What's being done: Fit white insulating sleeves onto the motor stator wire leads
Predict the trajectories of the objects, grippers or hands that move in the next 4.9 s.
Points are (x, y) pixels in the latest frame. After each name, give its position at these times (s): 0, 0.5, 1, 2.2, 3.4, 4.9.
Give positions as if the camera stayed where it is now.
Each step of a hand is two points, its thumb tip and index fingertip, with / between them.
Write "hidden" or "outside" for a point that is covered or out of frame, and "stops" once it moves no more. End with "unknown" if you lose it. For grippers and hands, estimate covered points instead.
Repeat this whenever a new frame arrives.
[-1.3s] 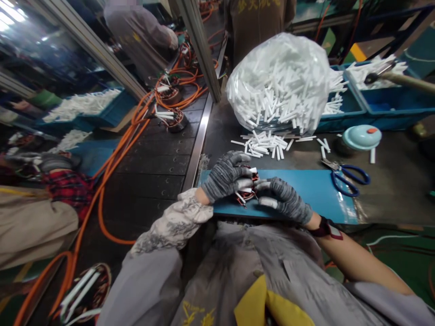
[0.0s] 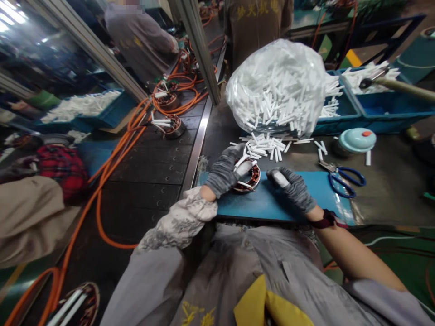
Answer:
copper-wound motor stator: (245, 177) (245, 172) (238, 160) (214, 164) (201, 164) (86, 219)
copper-wound motor stator: (172, 127) (172, 127) (172, 127) (172, 127) (172, 127) (161, 146)
white insulating sleeve: hidden hidden hidden (274, 153) (245, 173) hidden
left hand: (249, 163)/(245, 149) (244, 195)/(248, 182) (240, 182)/(235, 169) (231, 179)/(235, 175) (229, 177)/(234, 173) (178, 142)/(166, 146)
right hand: (272, 174)/(268, 178) (253, 193)/(257, 205) (310, 157)/(314, 165) (272, 151)/(272, 147) (244, 173)/(245, 181) (282, 185)/(276, 186)

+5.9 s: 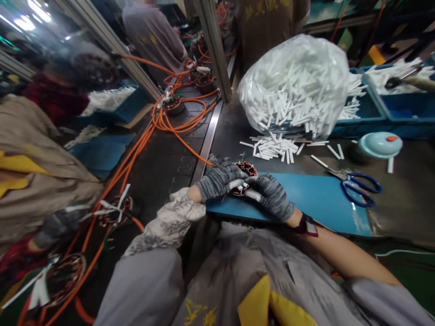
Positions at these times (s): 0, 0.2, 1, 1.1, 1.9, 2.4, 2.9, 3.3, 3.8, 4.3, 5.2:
copper-wound motor stator: (242, 179) (239, 180) (243, 181) (242, 180) (245, 183) (249, 183) (250, 175) (241, 166) (241, 163) (240, 163) (238, 166)
white insulating sleeve: (319, 161) (319, 161) (319, 161) (319, 161) (319, 161) (319, 161) (312, 159) (274, 184) (265, 182) (251, 176) (255, 180)
left hand: (241, 180)/(245, 176) (241, 178)/(240, 178) (249, 190)/(261, 168) (250, 183)/(260, 165) (243, 184)/(251, 176) (263, 191)/(268, 179) (245, 194)/(252, 171) (251, 180)/(248, 157) (240, 177)/(245, 172) (240, 176)/(245, 173) (247, 189)/(249, 176)
right hand: (247, 191)/(245, 183) (242, 183)/(240, 181) (266, 184)/(264, 175) (265, 187)/(261, 180) (247, 185)/(243, 183) (264, 187)/(264, 180) (312, 159)/(315, 162) (276, 185)/(271, 181) (270, 187)/(260, 181) (256, 172)/(257, 187) (260, 176)/(256, 173)

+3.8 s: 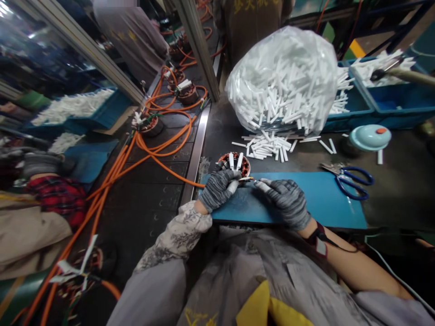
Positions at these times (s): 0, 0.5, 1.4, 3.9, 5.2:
copper-wound motor stator: (234, 170) (233, 170) (230, 173) (78, 293) (78, 293)
copper-wound motor stator: (150, 125) (150, 125) (150, 125) hidden (266, 199)
white insulating sleeve: (260, 184) (245, 179) (250, 182) hidden hidden
left hand: (234, 180)/(239, 174) (235, 179)/(240, 175) (242, 192)/(243, 178) unknown
right hand: (267, 188)/(256, 182) (250, 174)/(253, 189) (255, 177)/(251, 174) (280, 185)/(275, 181) (258, 189)/(255, 189)

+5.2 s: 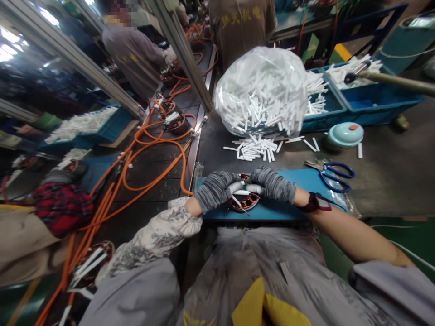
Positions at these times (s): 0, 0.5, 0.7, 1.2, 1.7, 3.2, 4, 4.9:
copper-wound motor stator: (243, 193) (244, 194) (244, 193) (244, 195) (244, 195) (243, 181) (241, 180) (236, 187)
white insulating sleeve: (309, 145) (309, 145) (309, 145) (309, 145) (309, 145) hidden (270, 175) (259, 189)
left hand: (240, 183)/(241, 182) (252, 188)/(245, 186) (258, 186)/(252, 179) (252, 176)/(247, 159) (246, 191)/(252, 184) (234, 185)/(230, 166) (238, 197)/(239, 185) (242, 204)/(243, 189)
right hand: (244, 187)/(244, 188) (252, 189)/(248, 177) (261, 183)/(256, 171) (270, 186)/(265, 178) (251, 189)/(241, 187) (305, 144)/(307, 148) (271, 177)/(267, 175) (273, 186)/(270, 189)

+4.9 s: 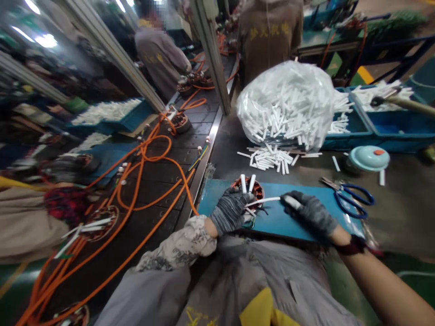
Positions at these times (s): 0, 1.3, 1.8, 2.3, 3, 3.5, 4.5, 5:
copper-wound motor stator: (247, 194) (113, 230) (113, 230) hidden hidden hidden hidden hidden
copper-wound motor stator: (179, 122) (171, 125) (169, 123) (191, 140) (260, 193) (257, 199) (253, 209) (253, 206)
left hand: (251, 212)/(253, 197) (199, 128)/(195, 122) (181, 135)/(177, 127) unknown
right hand: (285, 198)/(280, 202) (288, 217)/(275, 214) (288, 212)/(277, 210) (282, 209)/(279, 205) (255, 206)/(256, 190) (268, 194)/(262, 194) (254, 205)/(253, 206) (255, 205)/(252, 203)

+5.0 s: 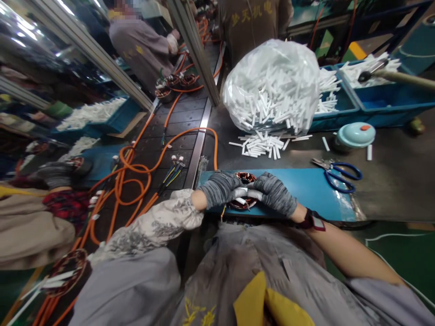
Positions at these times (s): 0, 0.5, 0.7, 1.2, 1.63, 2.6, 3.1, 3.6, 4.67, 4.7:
copper-wound motor stator: (243, 191) (244, 190) (244, 190) (244, 189) (246, 192) (245, 192) (253, 189) (247, 186) (241, 170) (241, 169)
left hand: (247, 191)/(241, 190) (253, 183)/(253, 164) (249, 196)/(255, 187) (246, 192)/(257, 181) (249, 192)/(252, 186) (253, 197)/(257, 183) (272, 199)/(272, 182) (233, 193)/(240, 178) (240, 187)/(253, 179) (240, 186)/(252, 178)
right hand: (247, 191)/(245, 190) (268, 199)/(261, 192) (252, 207)/(248, 196) (248, 195)/(243, 193) (248, 193)/(248, 195) (259, 192)/(261, 191) (265, 191)/(264, 189) (249, 207)/(248, 205) (261, 181)/(255, 197) (261, 180)/(257, 196)

